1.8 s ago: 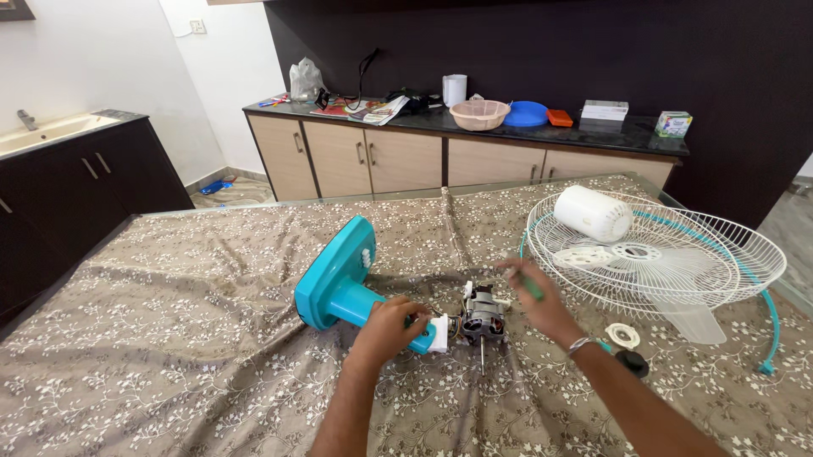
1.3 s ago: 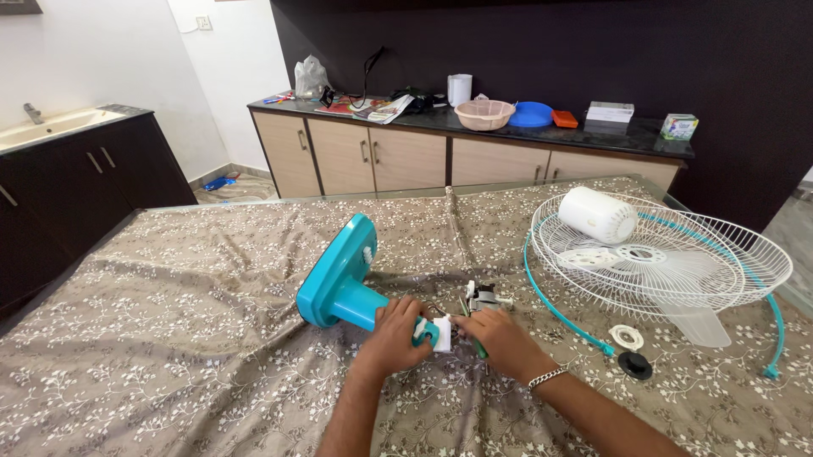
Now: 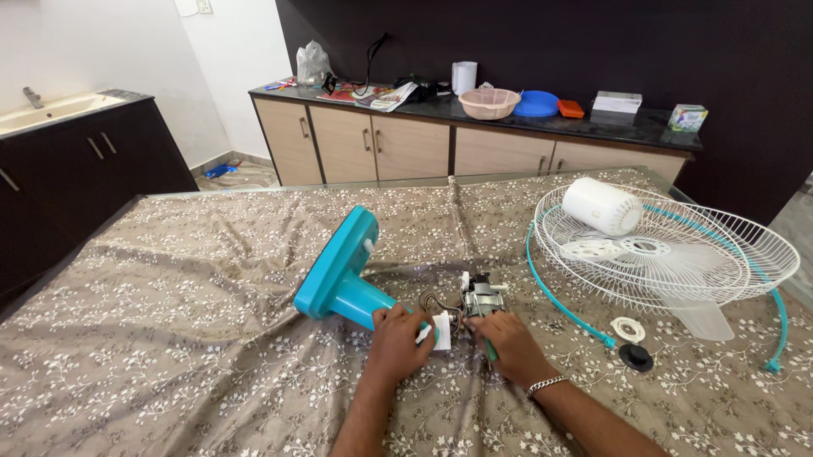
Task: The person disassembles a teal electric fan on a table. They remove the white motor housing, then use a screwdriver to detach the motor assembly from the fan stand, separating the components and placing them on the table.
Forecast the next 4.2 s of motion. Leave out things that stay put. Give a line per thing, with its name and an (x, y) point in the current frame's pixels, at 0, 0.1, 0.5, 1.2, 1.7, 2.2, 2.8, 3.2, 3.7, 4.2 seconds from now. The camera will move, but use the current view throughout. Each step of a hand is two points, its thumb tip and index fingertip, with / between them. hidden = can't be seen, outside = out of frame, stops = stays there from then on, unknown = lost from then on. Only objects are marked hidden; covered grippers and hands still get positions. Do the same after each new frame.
green-handled screwdriver: (486, 345) (485, 344) (486, 348) (486, 348) (487, 348) (489, 349) (488, 349) (488, 350) (537, 316) (562, 324)
small white plastic pin: (423, 334) (421, 330) hidden hidden (424, 321) (426, 323) (424, 325) (446, 312) (476, 294) (528, 302)
left hand: (433, 332)/(429, 323) (431, 328)/(429, 318) (421, 311)/(417, 312) (426, 316)/(427, 307) (425, 329)/(428, 312) (431, 343)/(435, 309) (436, 339)/(423, 317) (425, 297)/(418, 296) (478, 299)/(479, 286) (528, 309)/(529, 290)
right hand: (479, 338)/(470, 322) (477, 337)/(470, 321) (477, 336)/(470, 323) (477, 337)/(470, 325) (477, 337)/(469, 325) (478, 339)/(470, 326) (477, 338)/(470, 327) (476, 339)/(470, 328) (524, 300)/(513, 311) (543, 304)/(534, 316)

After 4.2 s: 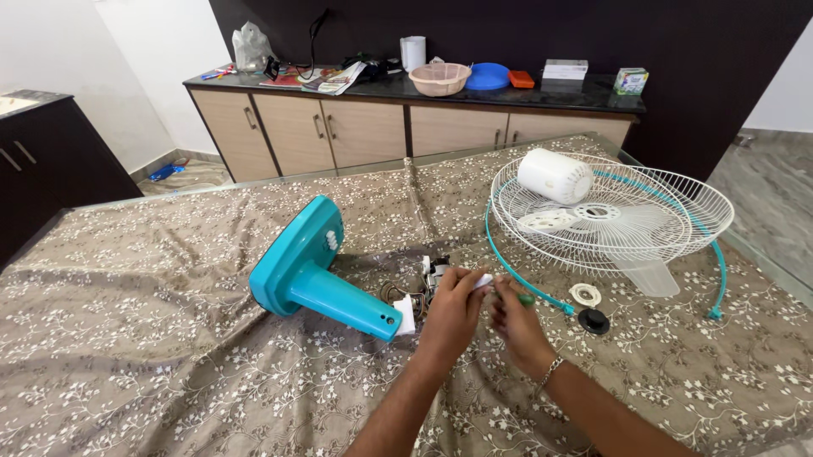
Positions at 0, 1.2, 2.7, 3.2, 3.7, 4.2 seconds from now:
green-handled screwdriver: (518, 297) hidden (528, 325) (526, 315) (499, 302) (447, 317)
small white plastic pin: (483, 281) (502, 311) hidden hidden (546, 310) (546, 310)
left hand: (483, 288)/(483, 269) (501, 319)/(497, 301) (381, 305)/(385, 319) (377, 299)/(382, 315) (377, 296)/(380, 312) (375, 298)/(379, 305)
right hand: (499, 280)/(491, 293) (513, 299)/(514, 324) (519, 302)/(529, 306) (519, 321)/(523, 314) (505, 300)/(496, 310) (435, 323)/(440, 325)

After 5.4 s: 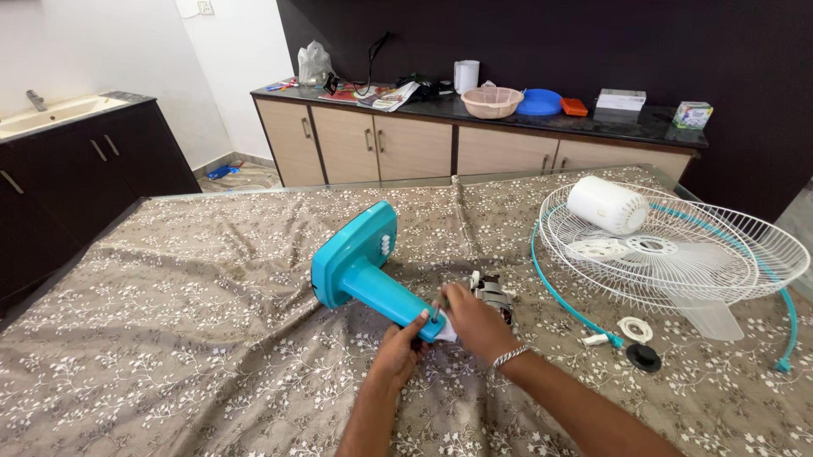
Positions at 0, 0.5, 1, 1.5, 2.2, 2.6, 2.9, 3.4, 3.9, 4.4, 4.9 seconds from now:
green-handled screwdriver: (442, 302) (516, 282) (543, 308) (540, 332) (530, 321) stops
small metal screw: hidden hidden (513, 308) hidden hidden hidden (504, 328) (496, 325) (494, 325) (497, 332) (495, 335)
left hand: (422, 313)/(424, 320) (407, 297)/(387, 293) (507, 309)/(510, 307) (489, 313)/(484, 308) (482, 323)/(477, 315) (488, 329)/(483, 319) (495, 339)/(492, 330) (487, 337)/(490, 328) (488, 332)/(481, 328) stops
right hand: (442, 305)/(445, 294) (499, 281)/(498, 285) (520, 310)/(518, 317) (539, 334)/(542, 309) (584, 342)/(587, 340) (551, 334)/(554, 334) (511, 331)/(507, 328) (503, 333)/(500, 321) (504, 336)/(498, 320) (504, 333)/(504, 330) (498, 342)/(503, 335)

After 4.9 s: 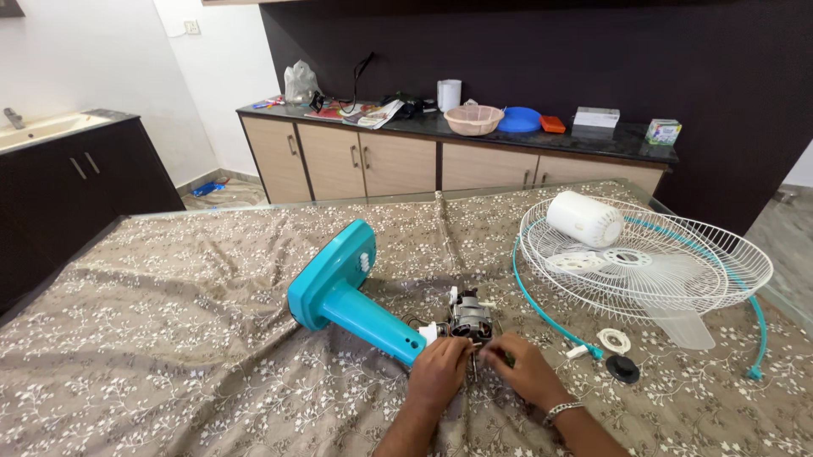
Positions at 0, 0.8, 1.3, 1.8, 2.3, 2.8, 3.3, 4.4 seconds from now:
small metal screw: (478, 349) (480, 330) (481, 319) (473, 331) (471, 333) stops
right hand: (481, 356)/(487, 349) (494, 398)/(489, 382) (490, 323)/(484, 317) (480, 337)/(476, 325) (480, 343)/(475, 330) (483, 346)/(476, 336) (481, 345)/(475, 334) (501, 330)/(482, 345)

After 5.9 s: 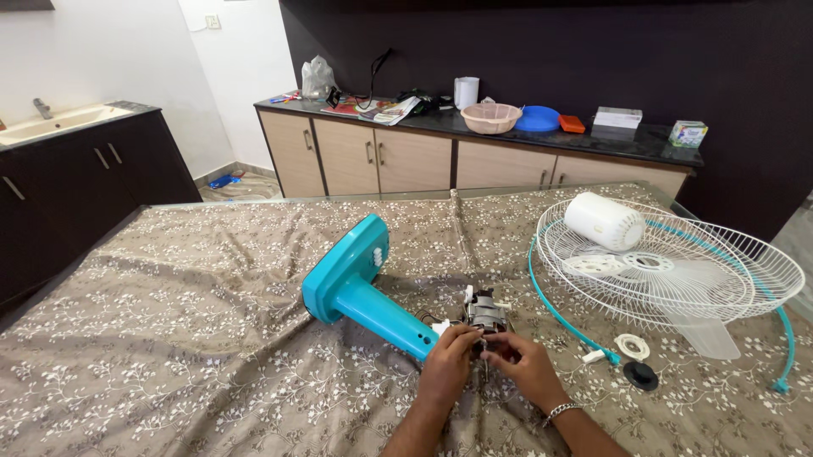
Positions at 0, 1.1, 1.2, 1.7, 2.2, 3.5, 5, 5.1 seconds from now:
left hand: (470, 343)/(477, 331) (473, 347)/(467, 343) (471, 345)/(466, 343) (479, 345)/(472, 331) (481, 344)/(476, 334) stops
right hand: (487, 354)/(489, 341) (486, 349)/(491, 338) (485, 350)/(490, 340) (493, 344)/(493, 335) (497, 344)/(494, 332) (512, 342)/(498, 347) (496, 343)/(497, 335) (495, 341)/(494, 335)

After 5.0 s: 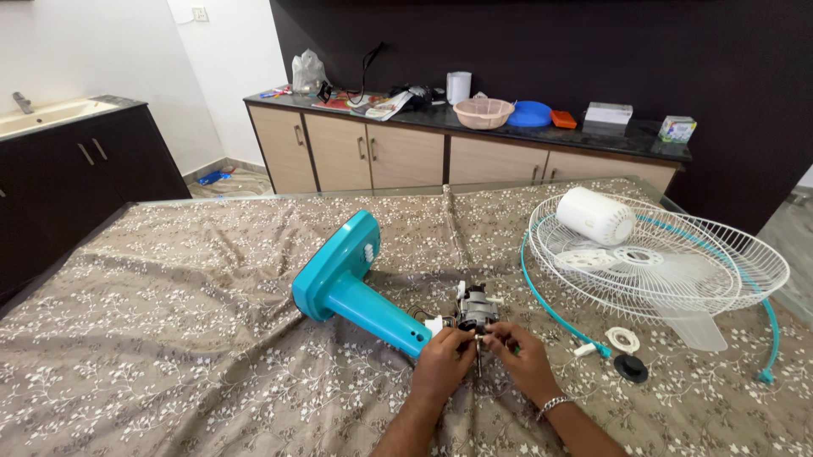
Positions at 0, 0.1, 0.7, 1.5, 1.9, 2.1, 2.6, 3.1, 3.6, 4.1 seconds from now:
left hand: (473, 346)/(469, 336) (474, 346)/(469, 337) (478, 344)/(472, 333) (483, 356)/(474, 337) (478, 348)/(468, 349) (479, 346)/(472, 340) (489, 360)/(476, 347) stops
right hand: (489, 343)/(490, 335) (488, 341)/(487, 335) (492, 338)/(489, 340) (494, 338)/(489, 341) (490, 344)/(487, 353) (489, 344)/(486, 349) (497, 337)/(492, 343) stops

